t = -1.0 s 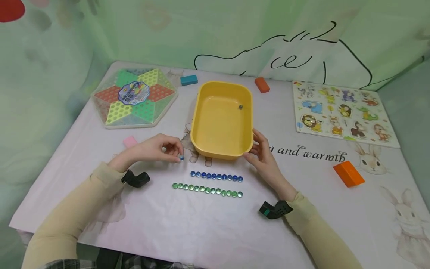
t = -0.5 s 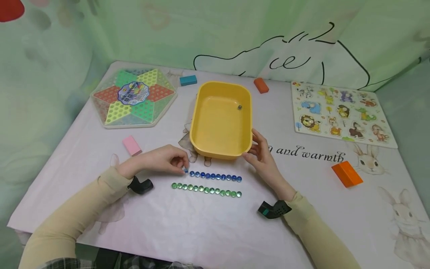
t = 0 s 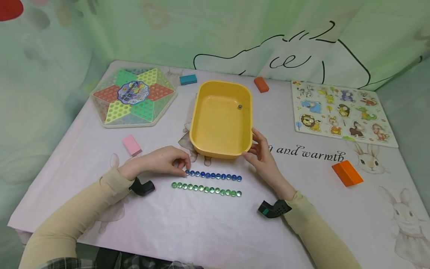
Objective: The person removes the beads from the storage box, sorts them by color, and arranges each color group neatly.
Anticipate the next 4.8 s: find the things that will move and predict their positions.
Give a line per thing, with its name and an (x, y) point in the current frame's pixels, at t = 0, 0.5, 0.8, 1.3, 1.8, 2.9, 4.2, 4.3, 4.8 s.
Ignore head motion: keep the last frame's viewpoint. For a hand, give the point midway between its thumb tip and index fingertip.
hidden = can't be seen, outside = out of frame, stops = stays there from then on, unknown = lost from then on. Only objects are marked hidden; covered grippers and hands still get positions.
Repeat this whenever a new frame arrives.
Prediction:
blue glass bead: (240, 106) (240, 106) (240, 106) (240, 106) hidden hidden (185, 161) (181, 165) (180, 171)
left hand: (197, 173) (197, 170) (207, 160) (249, 123) (251, 106) (252, 113) (195, 163) (191, 167) (190, 172)

